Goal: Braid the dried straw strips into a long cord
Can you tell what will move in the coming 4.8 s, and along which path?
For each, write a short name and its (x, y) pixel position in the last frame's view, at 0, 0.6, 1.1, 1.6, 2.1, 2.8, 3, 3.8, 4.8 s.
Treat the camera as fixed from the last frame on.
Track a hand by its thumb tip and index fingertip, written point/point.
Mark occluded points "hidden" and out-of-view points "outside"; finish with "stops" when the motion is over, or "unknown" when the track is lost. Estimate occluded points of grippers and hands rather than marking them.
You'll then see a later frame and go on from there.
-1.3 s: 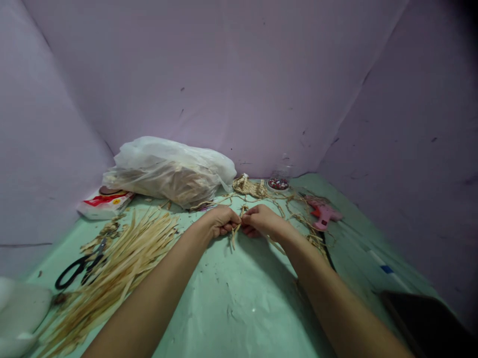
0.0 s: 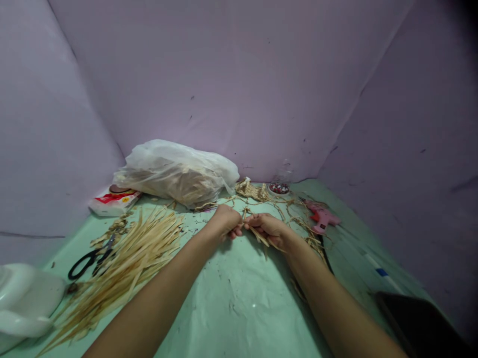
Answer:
left hand: (241, 223)/(244, 224) (244, 228)/(242, 229) (211, 198)/(209, 203) (247, 224)/(249, 229) (244, 226)/(244, 229) (245, 226)/(240, 224) (243, 228)/(239, 225) (242, 231)/(243, 230) (147, 228)/(153, 228)

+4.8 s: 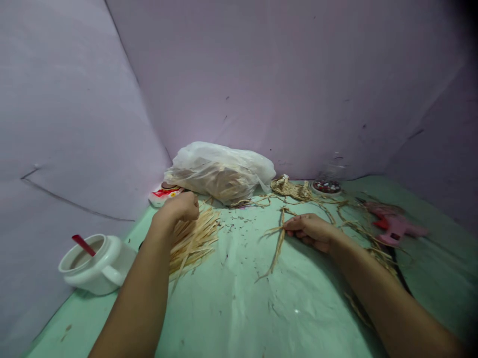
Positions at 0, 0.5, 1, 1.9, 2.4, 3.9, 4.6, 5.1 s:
dried straw strip: (187, 253) (187, 243) (184, 241) (305, 281) (299, 283) (338, 283) (331, 277) (328, 276)
left hand: (191, 219)/(195, 219) (204, 215)/(205, 217) (204, 198)/(202, 200) (288, 226)/(284, 225) (279, 230)/(282, 229) (278, 221)/(280, 221) (286, 227)/(282, 230) (286, 233)/(288, 233)

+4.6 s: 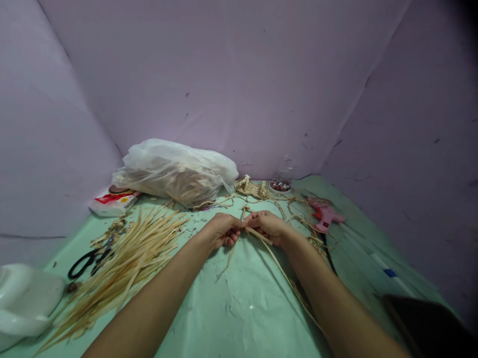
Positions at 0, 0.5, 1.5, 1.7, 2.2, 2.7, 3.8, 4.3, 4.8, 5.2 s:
dried straw strip: (281, 268) (279, 268) (274, 262) (274, 261) (273, 260) (273, 263) hidden hidden hidden hidden
right hand: (248, 226)/(246, 225) (247, 227)/(245, 226) (247, 224)/(247, 226) (247, 224)/(248, 225) (245, 225)/(246, 227) (244, 226)/(246, 228) (246, 224)/(251, 227) (248, 227)/(248, 229) (250, 230)/(248, 232) (238, 234)/(238, 230)

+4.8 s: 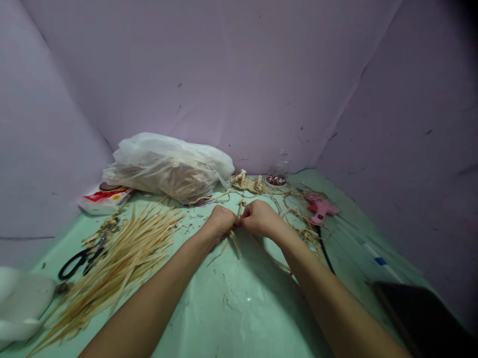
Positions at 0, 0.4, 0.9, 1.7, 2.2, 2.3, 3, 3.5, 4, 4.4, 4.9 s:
left hand: (238, 224)/(233, 222) (235, 222)/(230, 222) (239, 223)/(238, 224) (239, 224)/(236, 225) (239, 222)/(238, 223) (240, 222)/(238, 223) (241, 223)/(237, 224) (238, 223)/(237, 223) (235, 224)/(236, 224) (233, 225)/(231, 227) (237, 235)/(239, 234)
right hand: (246, 224)/(244, 227) (234, 229)/(234, 225) (255, 207)/(254, 210) (239, 225)/(241, 223) (256, 230)/(261, 234) (256, 236)/(261, 240) (262, 243)/(263, 245) (262, 217)/(260, 216) (240, 224)/(239, 229) (239, 222)/(238, 227) (238, 222)/(239, 222)

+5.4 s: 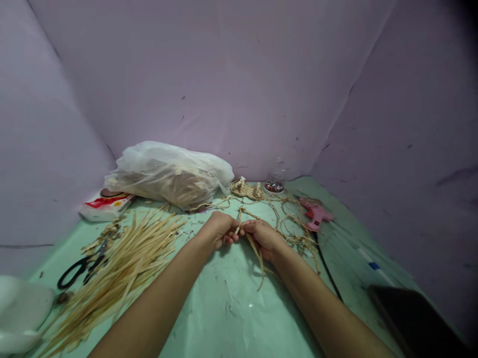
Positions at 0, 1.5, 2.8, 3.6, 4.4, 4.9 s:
left hand: (238, 226)/(241, 231) (240, 234)/(239, 233) (243, 237)/(241, 239) (241, 236)/(236, 233) (242, 234)/(237, 233) (237, 238)/(237, 239)
right hand: (240, 230)/(242, 232) (259, 219)/(258, 223) (244, 234)/(243, 234) (249, 235)/(245, 236) (258, 218)/(258, 224) (243, 235)/(245, 237)

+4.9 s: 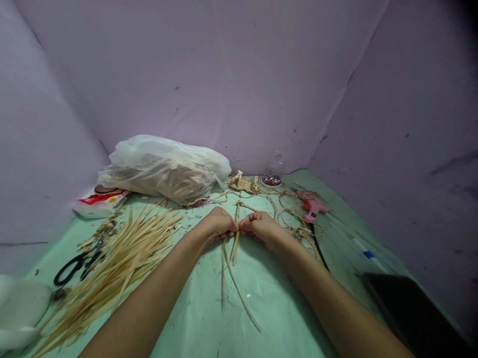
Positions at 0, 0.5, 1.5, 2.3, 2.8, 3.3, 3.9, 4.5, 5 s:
left hand: (235, 231)/(235, 232) (250, 247)/(251, 243) (239, 232)/(237, 231) (240, 229)/(233, 228) (233, 233)/(234, 235) (254, 250)/(254, 245) (238, 231)/(238, 234) (238, 235)/(236, 235) (237, 233)/(231, 233)
right hand: (241, 227)/(243, 230) (245, 231)/(246, 229) (249, 231)/(247, 230) (253, 212)/(251, 215) (239, 230)/(240, 232) (245, 231)/(244, 228) (239, 233)/(238, 231) (245, 233)/(246, 236) (239, 229)/(240, 235)

